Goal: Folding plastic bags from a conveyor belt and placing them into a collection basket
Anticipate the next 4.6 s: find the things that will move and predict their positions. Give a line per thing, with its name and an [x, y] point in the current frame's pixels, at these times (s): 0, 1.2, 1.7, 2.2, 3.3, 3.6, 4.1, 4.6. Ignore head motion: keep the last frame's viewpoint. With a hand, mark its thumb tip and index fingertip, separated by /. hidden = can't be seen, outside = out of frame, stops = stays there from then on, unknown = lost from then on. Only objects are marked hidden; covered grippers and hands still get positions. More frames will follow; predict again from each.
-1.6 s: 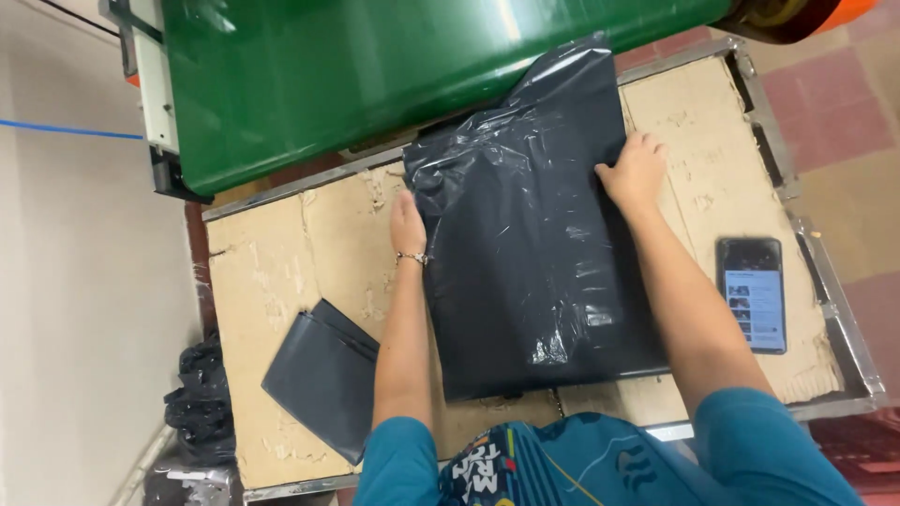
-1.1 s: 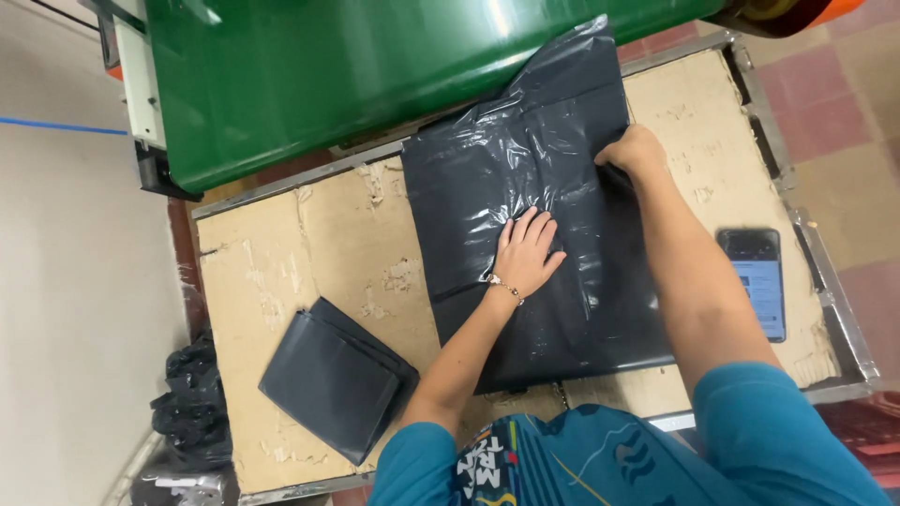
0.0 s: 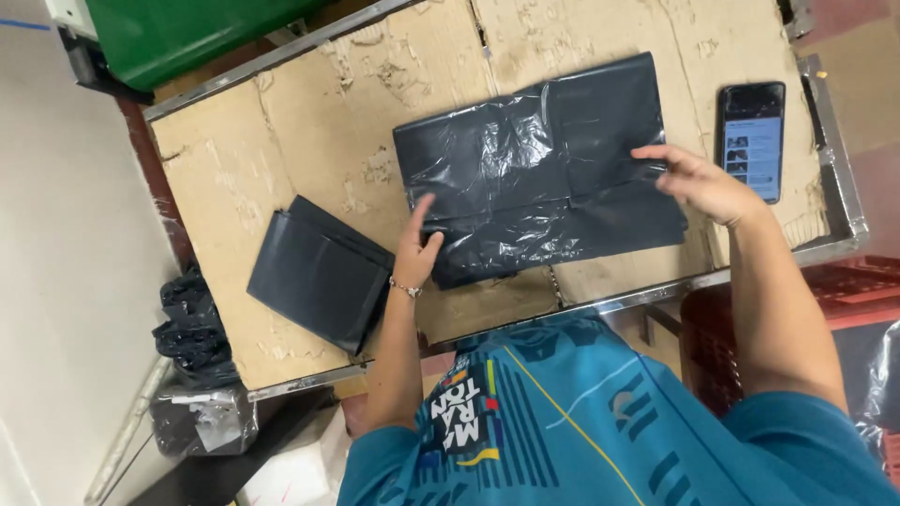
black plastic bag: [537, 176] [553, 194] [599, 215] [633, 200] [477, 288] [350, 260] [305, 280] [303, 268]
black plastic bag: [321, 274] [321, 274] [321, 274] [321, 274] [328, 270] [323, 272] [340, 275] [320, 263]
left hand: [437, 229]/[427, 196] [491, 290]/[484, 294] [557, 193]/[559, 204] [568, 167]/[551, 157] [261, 264]/[246, 258] [259, 246]/[253, 244] [254, 270]/[239, 264] [299, 261]/[253, 229]
right hand: [663, 174]/[636, 152] [601, 255]/[597, 241] [603, 293]/[590, 288] [654, 261]/[646, 259] [465, 276]/[479, 243] [362, 278]/[372, 246] [335, 300]/[351, 284] [321, 369]/[294, 338]

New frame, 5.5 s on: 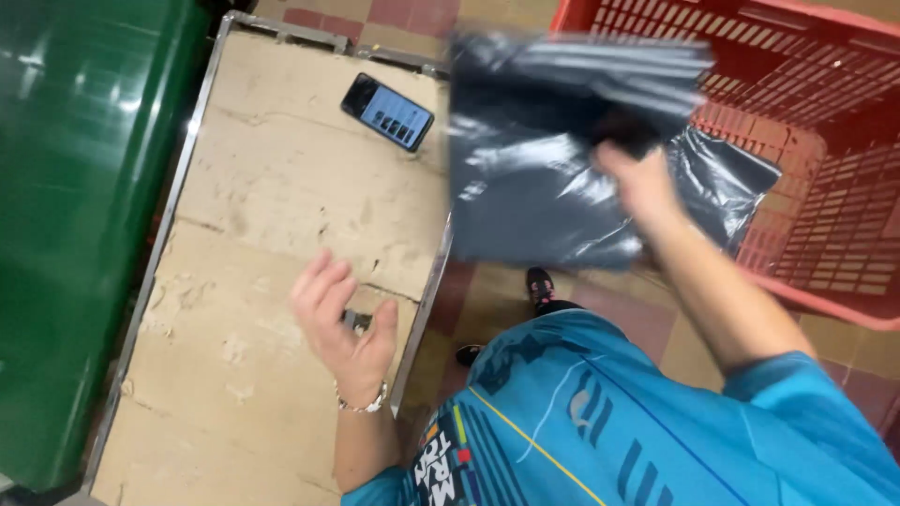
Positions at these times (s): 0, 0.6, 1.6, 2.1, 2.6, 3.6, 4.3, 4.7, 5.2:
black plastic bag: [565, 152] [600, 148] hidden hidden hidden hidden hidden hidden hidden
black plastic bag: [577, 141] [598, 161] hidden hidden hidden hidden hidden hidden hidden
black plastic bag: hidden hidden hidden hidden outside outside [171, 439] [140, 485] [154, 490]
black plastic bag: hidden hidden hidden hidden hidden [226, 162] [277, 181] stops
left hand: [397, 301]/[353, 277] [436, 260]/[419, 243] [303, 492]/[296, 487] [211, 449]/[217, 438] [98, 374]/[121, 362] [190, 465]/[200, 469] [235, 411]/[206, 408] [309, 462]/[306, 454] [326, 470]/[313, 465]
right hand: [593, 150]/[599, 151] [617, 141]/[627, 152] [306, 303]/[294, 275] [268, 261]/[280, 248] [177, 188]/[185, 198] [277, 288]/[288, 315] [324, 346]/[321, 340] [287, 344]/[304, 355] [309, 361]/[303, 340]

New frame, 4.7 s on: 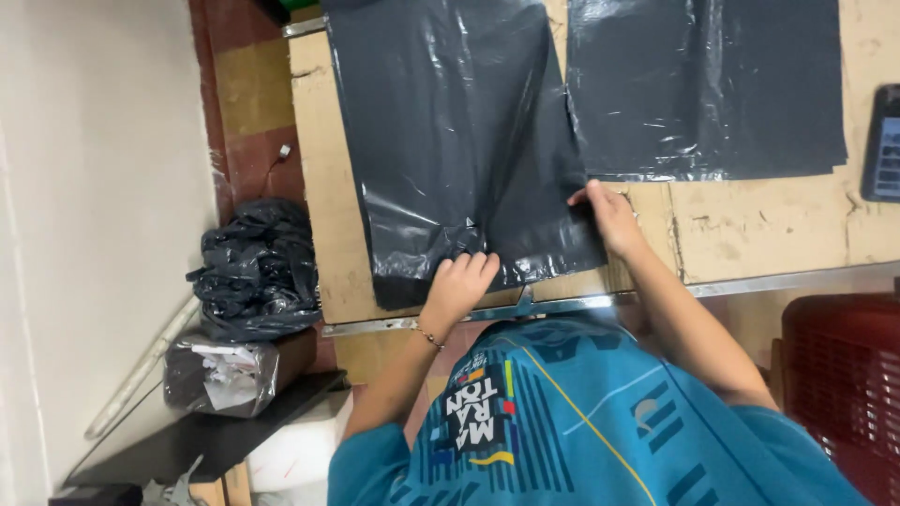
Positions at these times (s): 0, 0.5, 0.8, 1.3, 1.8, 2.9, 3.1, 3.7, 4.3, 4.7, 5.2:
black plastic bag: [461, 134] [455, 145] [447, 154] [485, 307] [464, 120] [464, 123] [458, 116] [471, 129] [490, 182] stops
left hand: [489, 265]/[493, 257] [502, 291]/[494, 272] [451, 287]/[435, 262] outside/[352, 483] [280, 75]/[324, 72] [410, 262]/[407, 267] [422, 243]/[395, 243] [459, 142]/[458, 134] [370, 167]/[386, 169] [490, 171]/[465, 134] [450, 288]/[440, 273]
right hand: [592, 178]/[570, 196] [564, 203]/[577, 184] [533, 183]/[537, 128] [742, 321]/[729, 288] [530, 22]/[537, 21] [608, 199]/[616, 196] [605, 170]/[614, 156] [493, 34]/outside [593, 190]/[579, 182] [471, 166]/[463, 134] [499, 250]/[493, 201]

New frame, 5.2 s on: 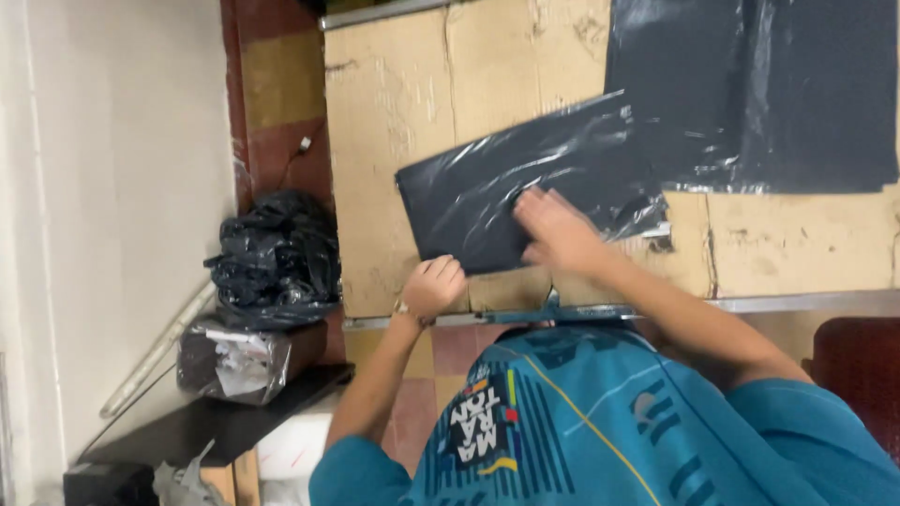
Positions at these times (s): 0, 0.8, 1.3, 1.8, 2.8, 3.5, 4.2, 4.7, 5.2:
black plastic bag: [527, 186] [554, 200] [486, 205] [439, 194] stops
black plastic bag: [752, 87] [752, 87] [744, 79] [728, 70] [873, 263] [702, 96] [700, 91] [721, 154] [714, 166]
left hand: [474, 291]/[464, 275] [497, 192]/[475, 198] [446, 186]/[431, 186] [658, 200]/[660, 140] [736, 447]/[749, 433] [598, 22]/[588, 33] [748, 105]/[743, 80] [584, 70]/[616, 79] [625, 163]/[595, 132]
right hand: [526, 255]/[522, 205] [605, 220]/[590, 228] [790, 139]/[816, 131] [810, 125]/[855, 131] outside outside outside [876, 169]/[875, 160] [821, 247]/[815, 213]

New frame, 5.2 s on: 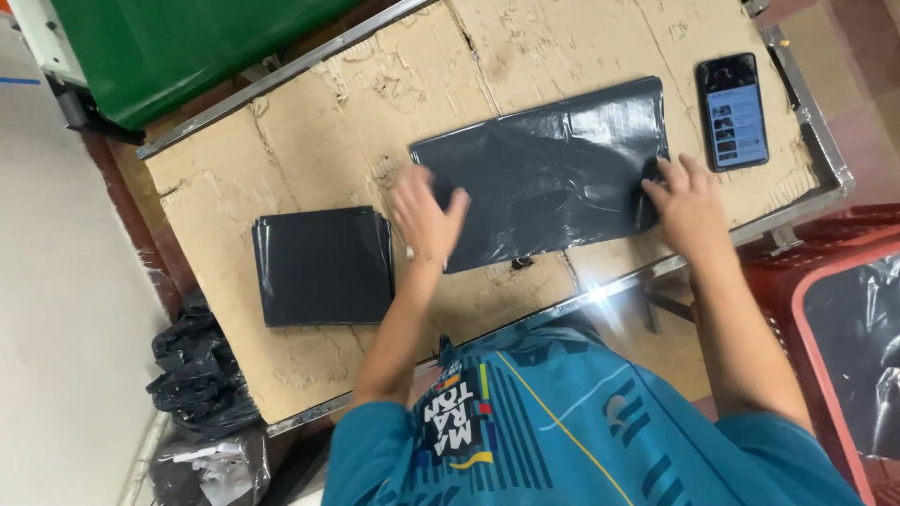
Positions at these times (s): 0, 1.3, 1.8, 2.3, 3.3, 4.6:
black plastic bag: [323, 267] [323, 267] [323, 267] [352, 253] outside hidden
black plastic bag: [546, 171] [612, 173] [375, 230] [327, 267] outside [848, 341]
left hand: [464, 197]/[426, 179] [560, 151]/[535, 137] [305, 281]/[285, 283] [283, 271]/[260, 273] [676, 323]/[670, 293] [398, 326]/[393, 312]
right hand: [656, 217]/[640, 190] [628, 227]/[619, 241] [460, 237]/[466, 230] [378, 280]/[388, 249] outside [879, 258]/[894, 250]

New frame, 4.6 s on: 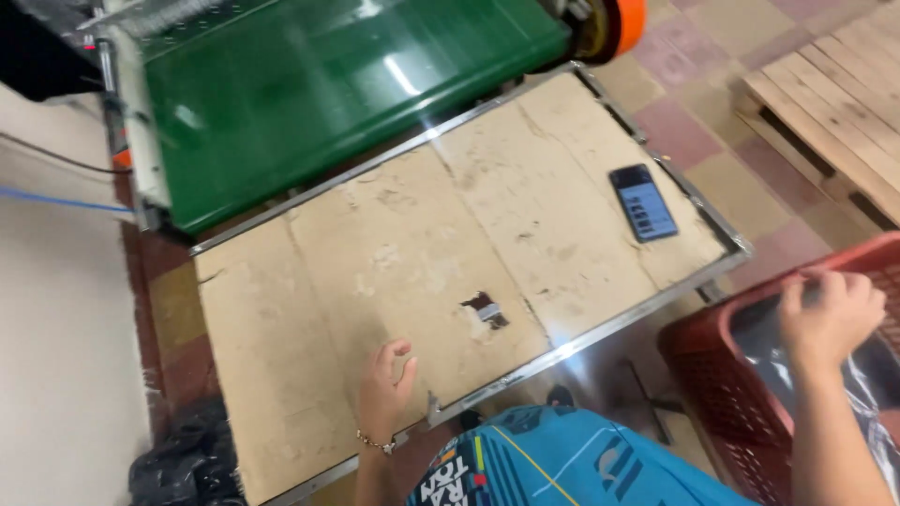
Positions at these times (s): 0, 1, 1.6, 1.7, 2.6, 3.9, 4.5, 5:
black plastic bag: hidden [208, 46] [244, 114] [239, 119] [323, 294] [298, 344] [284, 330] [351, 277]
black plastic bag: hidden outside [405, 47] [406, 52] [488, 155] stops
left hand: [412, 360]/[409, 348] [300, 229]/[311, 232] [274, 199]/[288, 203] [284, 218]/[293, 226] [355, 329]/[352, 292] [303, 497]/[297, 471] [188, 439]/[205, 418] [266, 292]/[265, 297]
right hand: [793, 285]/[801, 277] [451, 167]/[455, 163] [444, 120]/[449, 130] [466, 147]/[468, 153] [449, 338]/[449, 295] [411, 356]/[390, 345] [474, 274]/[443, 279] [371, 206]/[383, 200]

